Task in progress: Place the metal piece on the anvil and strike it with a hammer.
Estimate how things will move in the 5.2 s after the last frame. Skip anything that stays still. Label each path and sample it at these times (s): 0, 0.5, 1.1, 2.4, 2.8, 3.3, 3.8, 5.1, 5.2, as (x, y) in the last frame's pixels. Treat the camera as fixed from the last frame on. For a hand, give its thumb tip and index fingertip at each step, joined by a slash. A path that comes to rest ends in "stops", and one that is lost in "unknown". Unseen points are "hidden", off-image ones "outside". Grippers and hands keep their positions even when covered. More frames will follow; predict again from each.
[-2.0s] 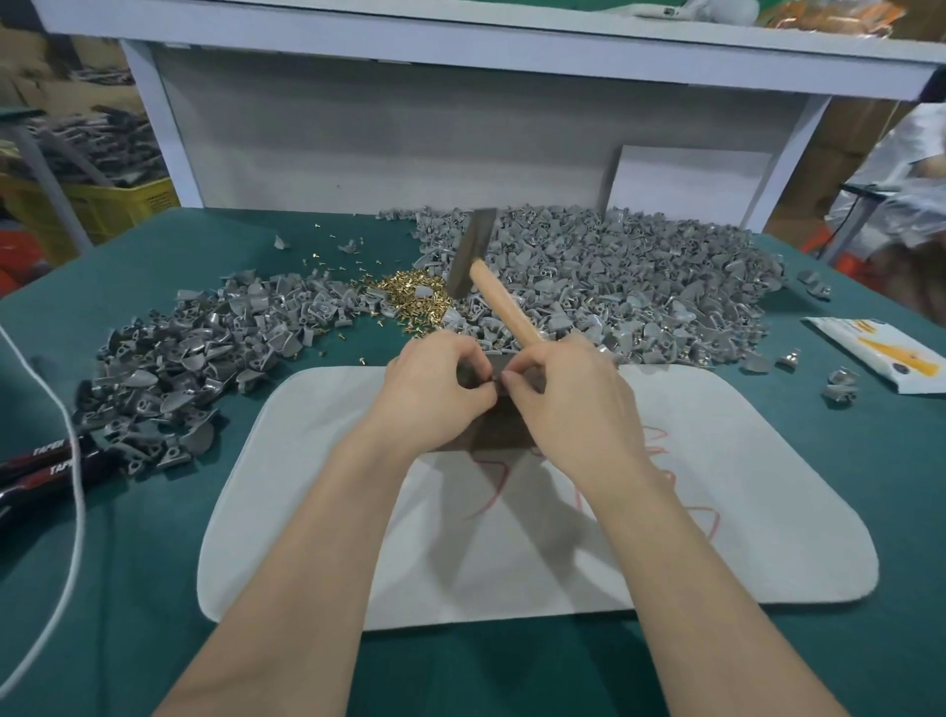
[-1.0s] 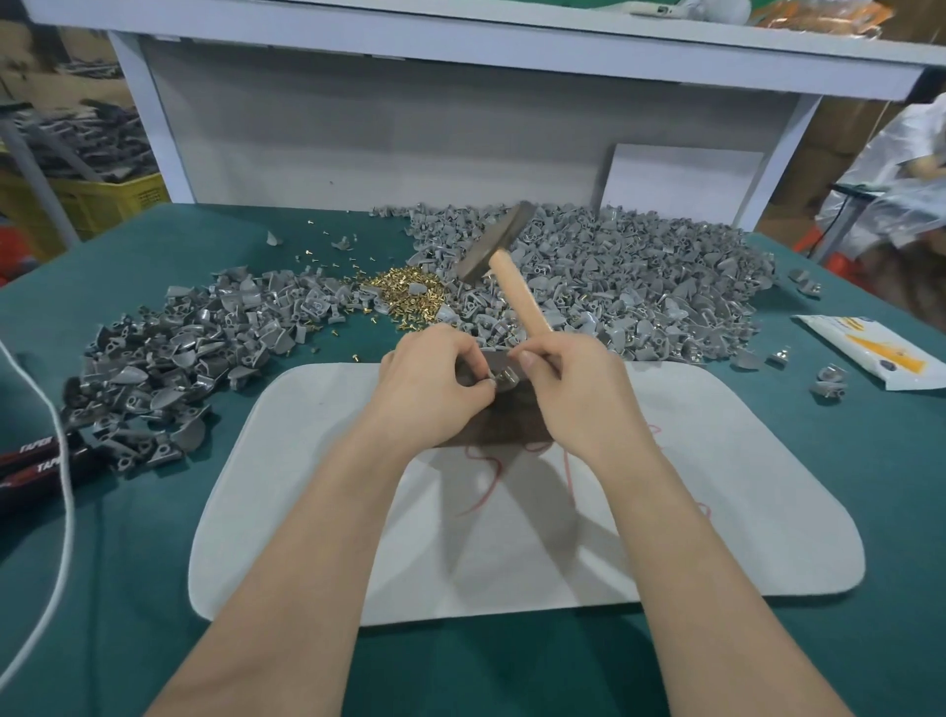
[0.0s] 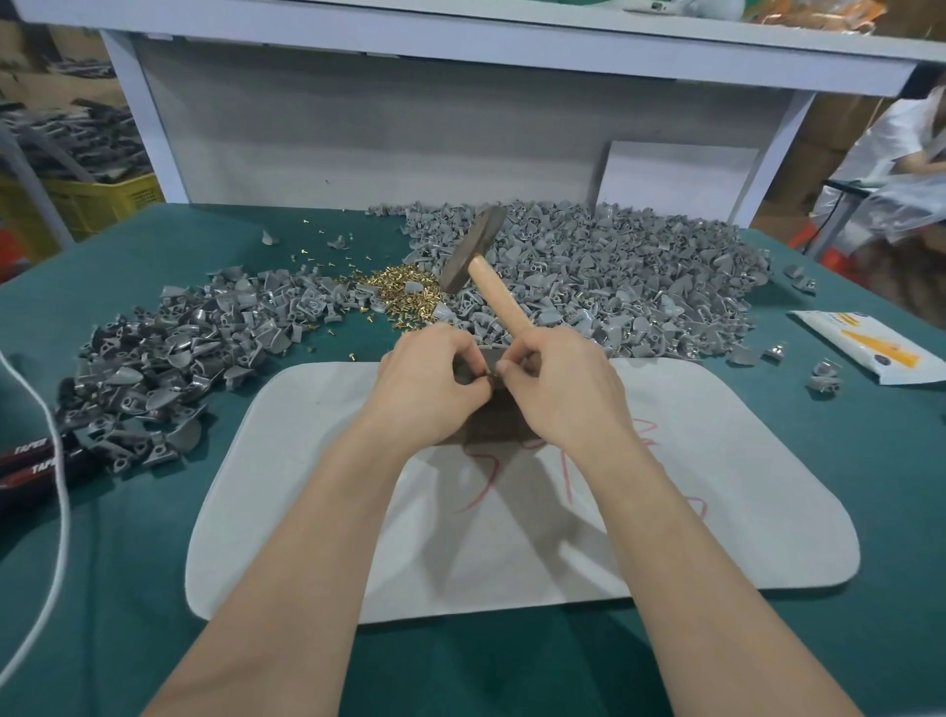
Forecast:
hammer with wooden handle: (507, 309) (518, 300) (530, 320) (534, 314) (535, 313) (537, 347) (529, 358) (586, 401) (586, 401)
small gray metal piece: (492, 378) (484, 363) (441, 356) (442, 355) (442, 354) (473, 372) (492, 366) (474, 371) (475, 373)
left hand: (490, 377)/(490, 380) (474, 369)/(467, 376) (432, 351)/(426, 363) (430, 355)/(427, 365) (429, 355)/(428, 361) (462, 370)/(456, 374) (486, 364)/(483, 363) (470, 374)/(465, 378) (469, 375)/(464, 379)
right hand: (499, 361)/(496, 364) (518, 352)/(497, 337) (549, 349)/(526, 289) (562, 356)/(534, 297) (562, 354)/(537, 289) (555, 367)/(539, 336) (539, 358)/(524, 345) (480, 362)/(486, 371) (481, 363)/(485, 372)

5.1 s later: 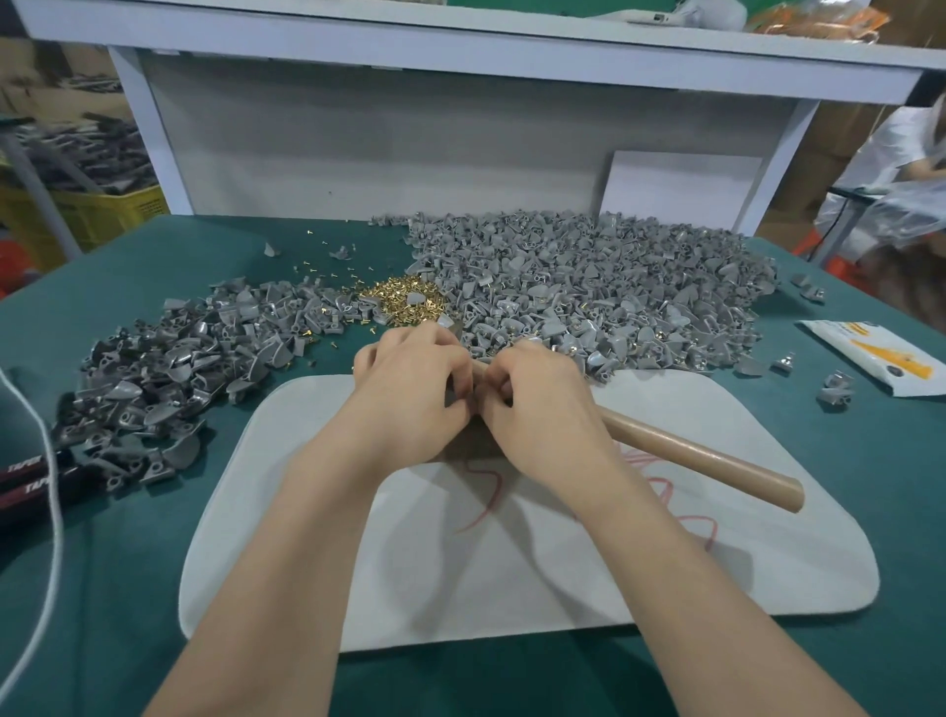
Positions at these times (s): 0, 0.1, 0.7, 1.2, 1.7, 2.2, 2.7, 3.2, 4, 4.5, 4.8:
small gray metal piece: (477, 386) (478, 388) (478, 384) (483, 365) hidden hidden hidden hidden hidden hidden hidden
small gray metal piece: hidden hidden hidden hidden hidden hidden (310, 286) (286, 314) hidden hidden (505, 333)
left hand: (473, 389)/(468, 393) (471, 390)/(467, 394) (476, 393)/(466, 397) (476, 360)/(477, 364) (300, 225)/(296, 215) (183, 242)/(179, 226) (255, 278)/(260, 264) (231, 281)/(231, 270) (258, 282)/(250, 273) (271, 208)/(272, 208) (502, 339)/(502, 343)
right hand: (483, 377)/(489, 386) (484, 377)/(488, 387) (483, 378)/(489, 391) (482, 364)/(471, 359) (420, 280)/(424, 245) (294, 360)/(284, 333) (303, 286)/(299, 294) (283, 316)/(288, 325) (308, 347)/(314, 353) (340, 223)/(321, 220) (518, 326)/(502, 326)

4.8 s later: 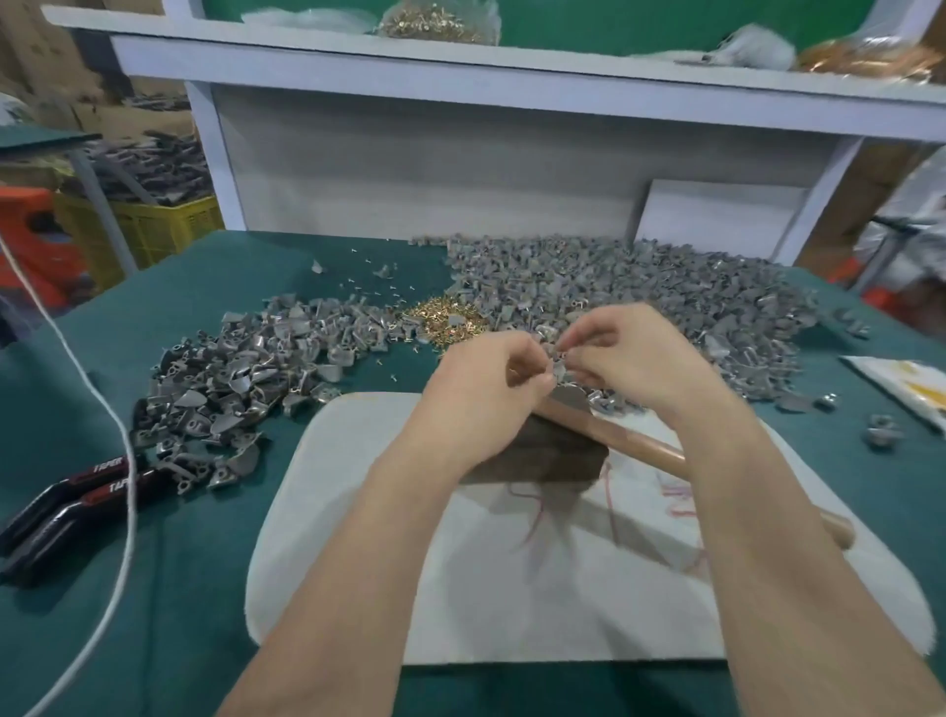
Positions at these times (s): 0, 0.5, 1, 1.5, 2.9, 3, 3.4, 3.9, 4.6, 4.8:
hammer with wooden handle: (643, 448) (643, 448) (643, 448) (611, 385) (726, 482) stops
small gray metal piece: (557, 364) (553, 392) (522, 409) (507, 397) (532, 396) (531, 391) (535, 373) (525, 385) (518, 398) (523, 400)
left hand: (554, 369)/(555, 374) (525, 417)/(548, 423) (517, 415)/(537, 389) (518, 399)/(526, 364) (521, 405)/(525, 395) (522, 395)/(525, 383) (526, 370)/(541, 369) (525, 381)/(525, 373) (508, 404)/(515, 403) (511, 401)/(518, 402)
right hand: (568, 356)/(554, 356) (562, 386)/(556, 396) (562, 388)/(570, 401) (619, 389)/(626, 399) (562, 380)/(531, 381) (563, 378)/(540, 379) (541, 369)/(544, 367) (542, 373)/(541, 379) (529, 390)/(516, 388) (531, 389)/(525, 391)

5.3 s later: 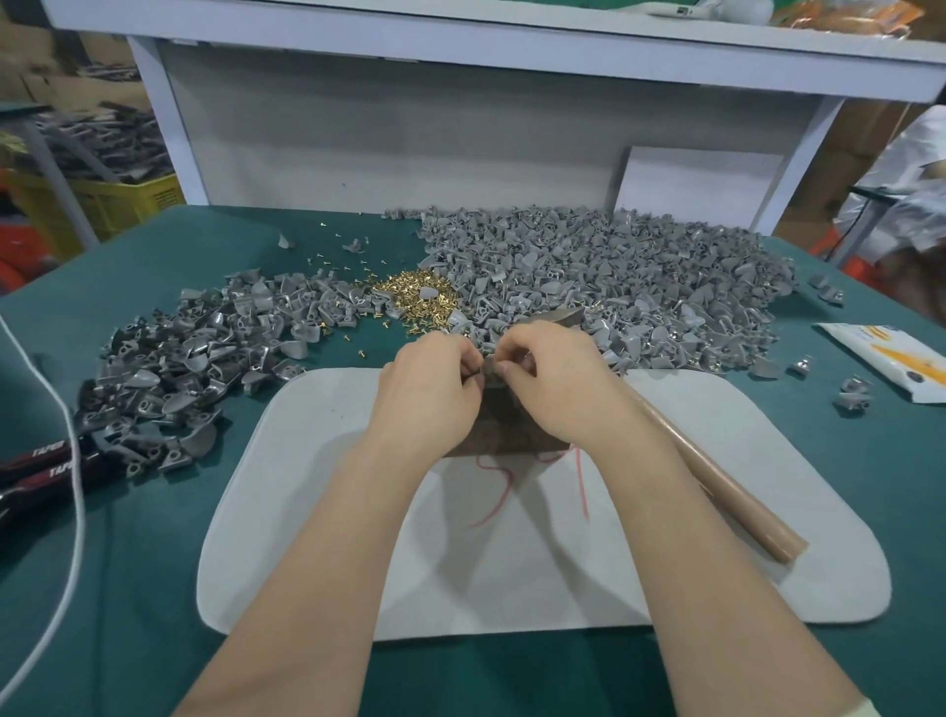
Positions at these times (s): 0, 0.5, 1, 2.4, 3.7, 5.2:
hammer with wooden handle: (674, 439) (674, 439) (674, 439) (674, 439) (674, 439) (581, 312)
small gray metal piece: (489, 368) (488, 365) (486, 368) (490, 371) (491, 370) (465, 364)
left hand: (476, 372)/(486, 372) (473, 368)/(486, 371) (477, 368)/(488, 371) (478, 368)/(487, 370) (478, 367)/(487, 370) (454, 365)/(450, 381)
right hand: (500, 358)/(492, 362) (503, 354)/(484, 339) (494, 357)/(491, 359) (495, 362)/(490, 365) (500, 360)/(488, 357) (571, 341)/(544, 274)

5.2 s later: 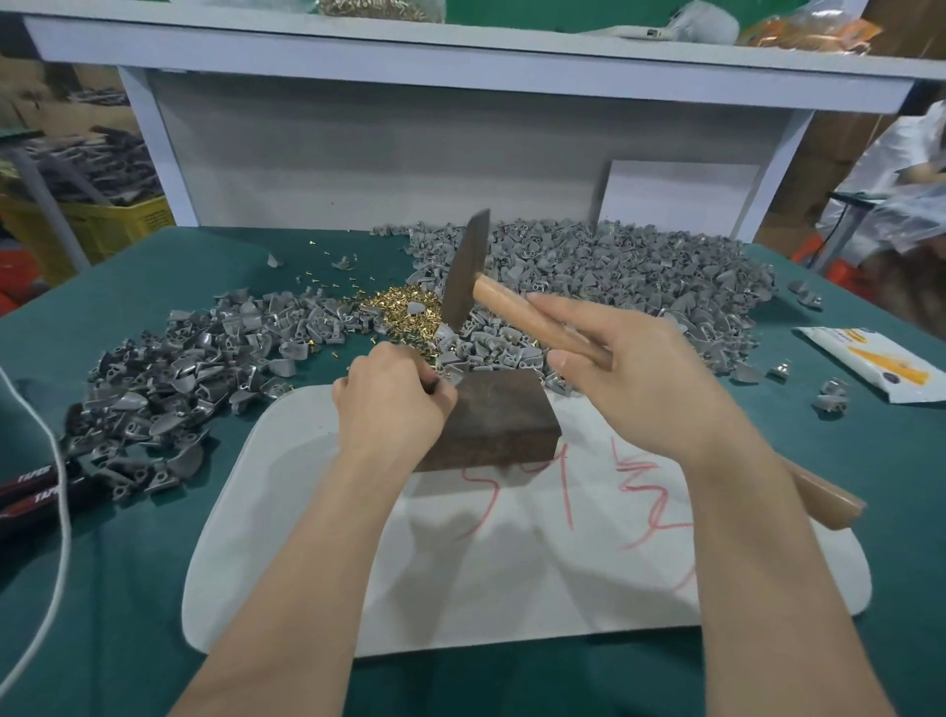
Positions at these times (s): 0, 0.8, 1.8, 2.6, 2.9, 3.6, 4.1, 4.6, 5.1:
hammer with wooden handle: (547, 328) (526, 357) (529, 354) (535, 332) (529, 359) (498, 333) (500, 334) (501, 336) (510, 329)
small gray metal piece: (449, 378) (448, 379) (447, 377) (448, 378) (447, 378) (479, 387) (484, 388) (487, 386) (495, 388)
left hand: (439, 380)/(435, 395) (438, 381)/(432, 398) (435, 380)/(431, 397) (434, 380)/(430, 399) (435, 382)/(429, 401) (477, 392)/(471, 395) (484, 392)/(476, 395) stops
right hand: (550, 353)/(522, 289) (538, 369)/(498, 311) (536, 366)/(488, 300) (546, 356)/(507, 281) (543, 375)/(496, 314) (481, 376)/(483, 378) (492, 369)/(488, 370) (492, 373)/(488, 377) (507, 365)/(485, 366)

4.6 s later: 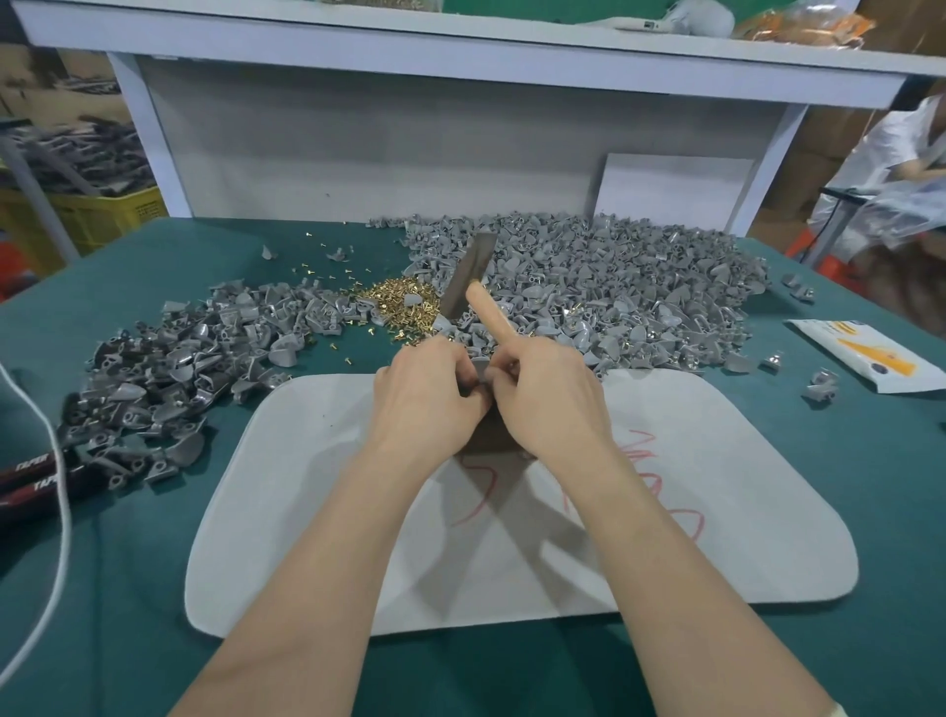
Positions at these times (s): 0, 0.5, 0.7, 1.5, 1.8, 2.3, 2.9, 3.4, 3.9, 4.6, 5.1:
hammer with wooden handle: (500, 325) (509, 319) (519, 316) (504, 321) (498, 323) (497, 323) (540, 316) (525, 359) (516, 306) (495, 324) (500, 317)
small gray metal piece: (485, 375) (493, 378) (491, 378) (486, 380) (485, 380) (483, 375) (447, 369) (448, 373) (475, 379) (480, 379) (485, 377)
left hand: (484, 383)/(475, 388) (480, 385)/(476, 391) (479, 383)/(475, 392) (482, 384)/(475, 388) (485, 382)/(473, 387) (481, 384)/(471, 388) (437, 372)/(434, 380) (441, 372)/(435, 382) (461, 381)/(459, 385) (475, 385)/(473, 386) (470, 384)/(465, 388)
right hand: (490, 363)/(486, 367) (505, 355)/(483, 356) (500, 363)/(489, 361) (494, 365)/(487, 367) (495, 362)/(488, 364) (490, 366)/(481, 369) (546, 337)/(525, 274) (533, 374)/(496, 321) (535, 352)/(481, 316) (485, 362)/(488, 364) (503, 355)/(482, 329)

